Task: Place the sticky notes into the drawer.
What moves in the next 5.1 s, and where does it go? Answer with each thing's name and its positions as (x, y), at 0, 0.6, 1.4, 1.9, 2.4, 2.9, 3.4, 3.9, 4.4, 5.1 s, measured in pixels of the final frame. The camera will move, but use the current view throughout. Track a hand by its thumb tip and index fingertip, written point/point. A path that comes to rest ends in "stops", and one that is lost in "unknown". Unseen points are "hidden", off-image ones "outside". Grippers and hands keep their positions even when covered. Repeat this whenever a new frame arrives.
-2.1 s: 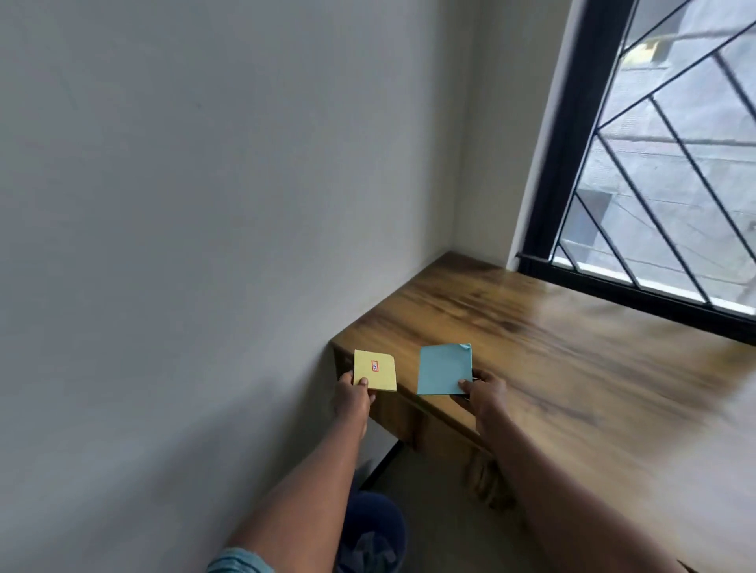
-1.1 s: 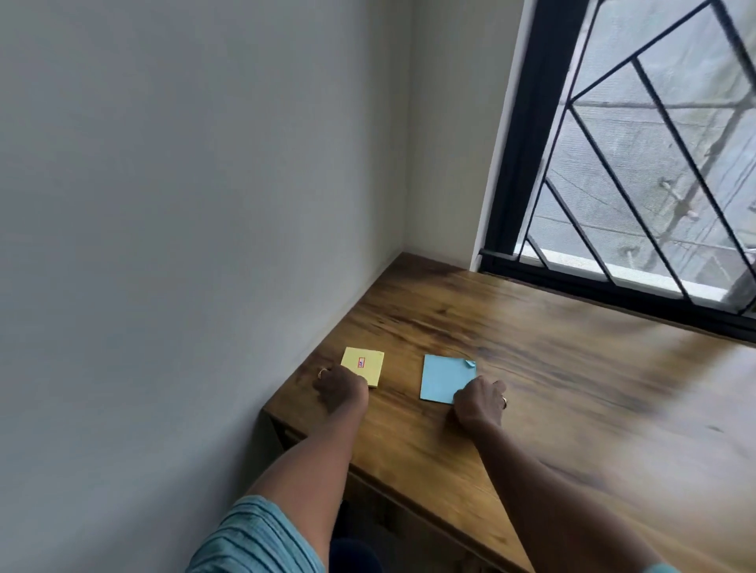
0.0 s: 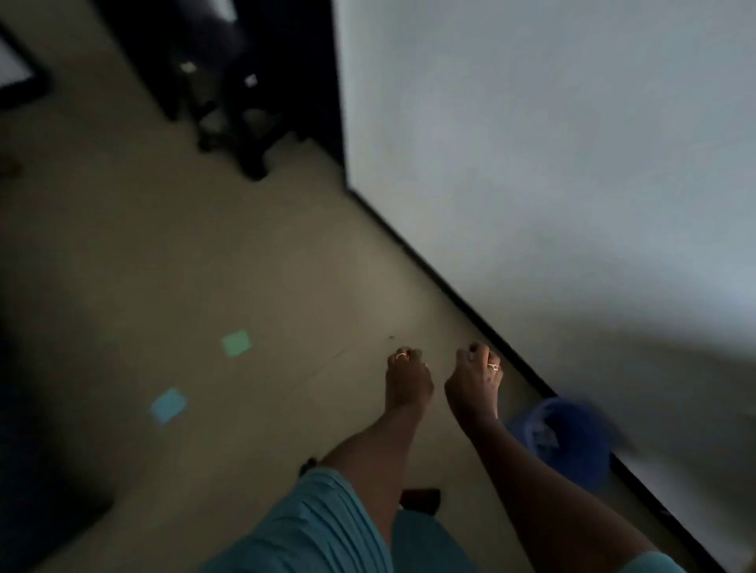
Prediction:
flat blue sticky note pad: (168, 405) (168, 405) (168, 405) (169, 408) (180, 393) (217, 369) (287, 319) (413, 324) (697, 409) outside
green sticky note pad with creased edge: (236, 344) (236, 344) (236, 344) (236, 341) (240, 343) (254, 339) (329, 327) (454, 366) (744, 517) outside
left hand: (420, 361)/(418, 350) (179, 427)/(181, 422) (169, 408)/(162, 420) (179, 404)/(158, 423) (216, 402)/(212, 394) (212, 374)/(197, 378) (275, 320)/(276, 319) (398, 317)/(403, 315) (665, 384)/(665, 382) outside
right hand: (468, 375)/(462, 362) (240, 387)/(244, 378) (225, 346)/(243, 342) (226, 350)/(251, 336) (249, 342)/(254, 343) (262, 344)/(258, 340) (331, 338)/(337, 334) (449, 383)/(459, 378) (742, 556)/(755, 549) outside

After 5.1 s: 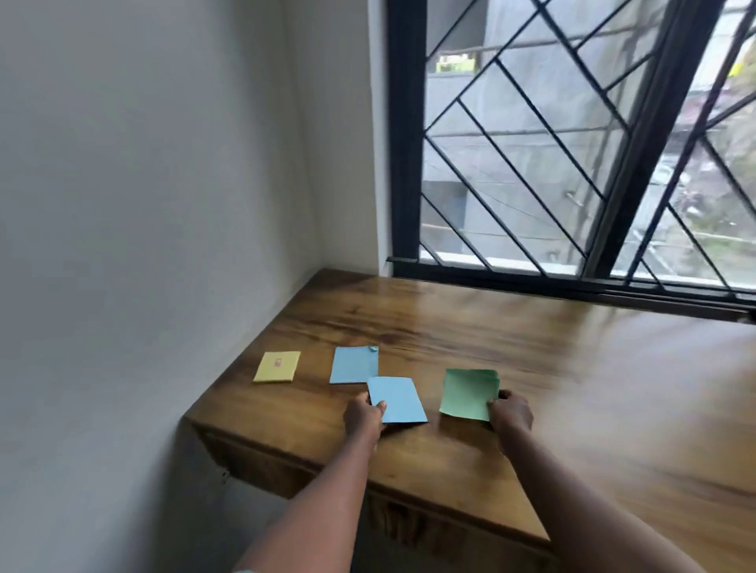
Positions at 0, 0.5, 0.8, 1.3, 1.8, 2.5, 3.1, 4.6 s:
flat blue sticky note pad: (397, 399) (414, 383) stops
wooden desk drawer: (396, 520) (396, 520) (396, 520) (396, 520) (398, 517) (387, 540) (381, 553) outside
left hand: (381, 403)/(369, 395) (394, 382)/(386, 375) (366, 421)/(364, 405) (331, 511)/(315, 500) (332, 497)/(350, 493) (323, 530)/(315, 498) outside outside
right hand: (494, 409)/(489, 397) (512, 407)/(522, 403) (498, 444)/(518, 435) outside/(425, 547) (395, 532)/(406, 541) outside outside outside

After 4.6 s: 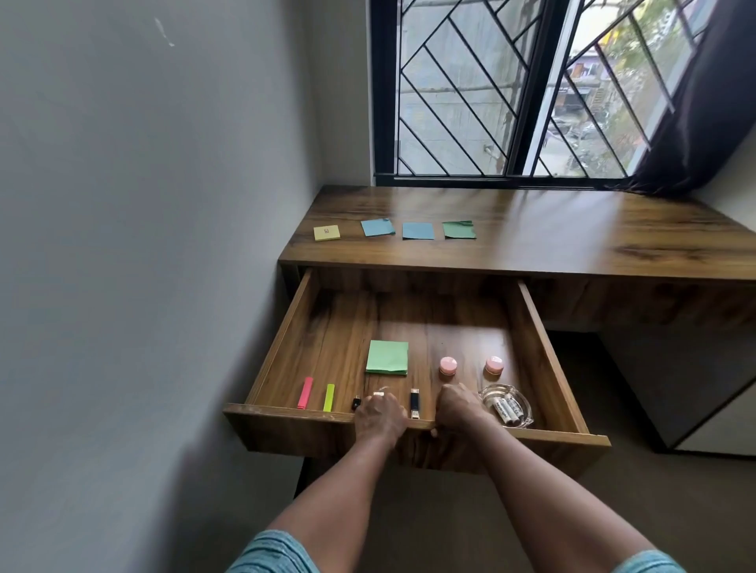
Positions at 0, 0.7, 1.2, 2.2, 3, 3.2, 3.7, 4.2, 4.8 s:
yellow sticky note pad: (326, 233) (326, 233) (326, 233) (328, 237) (324, 281) (315, 301) (317, 308) (341, 306) (345, 309)
flat blue sticky note pad: (418, 230) (418, 230) (418, 230) (418, 238) (348, 315) (338, 344) (333, 348) (336, 337) (336, 337)
left hand: (399, 403)/(394, 408) (398, 394)/(386, 394) (353, 264)/(347, 272) (335, 238)/(325, 225) (323, 277)/(316, 269) (311, 298)/(305, 288) (309, 306)/(299, 293) (331, 303)/(327, 306) (343, 287)/(343, 279)
right hand: (440, 407)/(441, 407) (427, 405)/(432, 400) (410, 276)/(416, 278) (414, 248)/(421, 230) (355, 315)/(352, 305) (344, 343)/(340, 332) (338, 345)/(335, 336) (354, 309)/(355, 311) (361, 296)/(356, 297)

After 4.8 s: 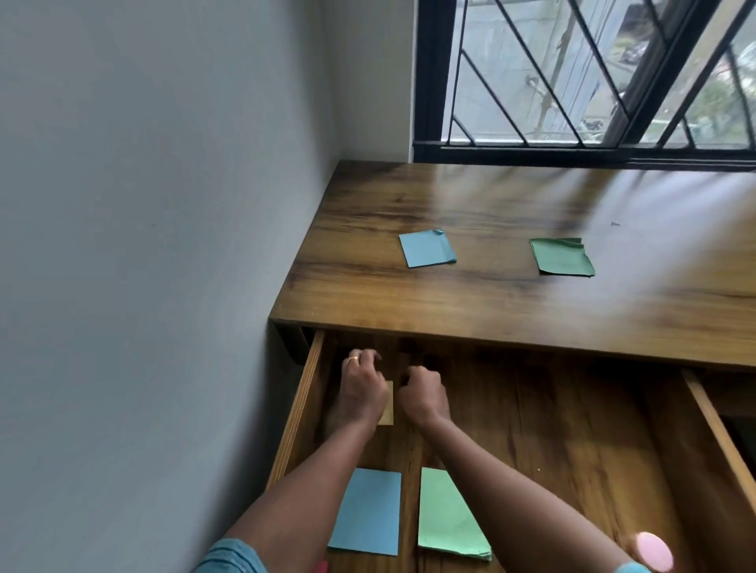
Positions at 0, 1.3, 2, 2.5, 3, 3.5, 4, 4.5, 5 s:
blue sticky note pad with curled corner: (426, 248) (431, 253) (458, 384) (450, 412) (445, 409) (447, 416) stops
green sticky note pad with creased edge: (562, 256) (543, 256) (540, 342) (541, 414) (538, 418) (545, 426) stops
wooden desk drawer: (496, 467) (496, 467) (496, 467) (496, 467) (496, 467) (496, 467) (496, 467) (491, 514) (491, 511)
left hand: (375, 370)/(374, 351) (422, 259)/(402, 255) (441, 390)/(425, 371) (433, 411)/(423, 404) (453, 412)/(414, 390) (442, 442)/(417, 413) outside/(457, 556) outside outside
right hand: (405, 385)/(397, 387) (539, 270)/(571, 266) (574, 360)/(569, 341) (576, 436)/(573, 429) (567, 439)/(573, 431) (582, 462)/(594, 453) outside outside outside

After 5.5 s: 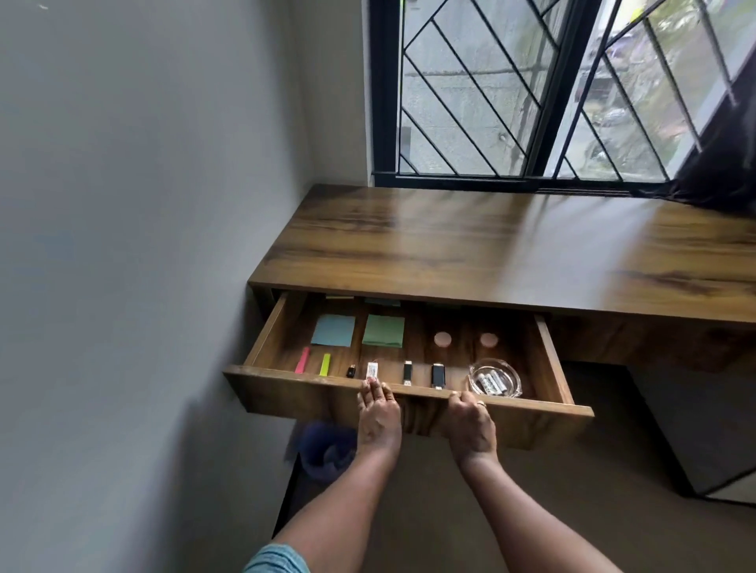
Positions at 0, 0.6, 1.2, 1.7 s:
left hand: (375, 405)/(368, 376) (411, 370)/(387, 359) (412, 341)/(404, 338) (412, 337)/(410, 344)
right hand: (458, 406)/(450, 399) (448, 392)/(453, 392) (448, 353)/(450, 347) (454, 351)/(449, 325)

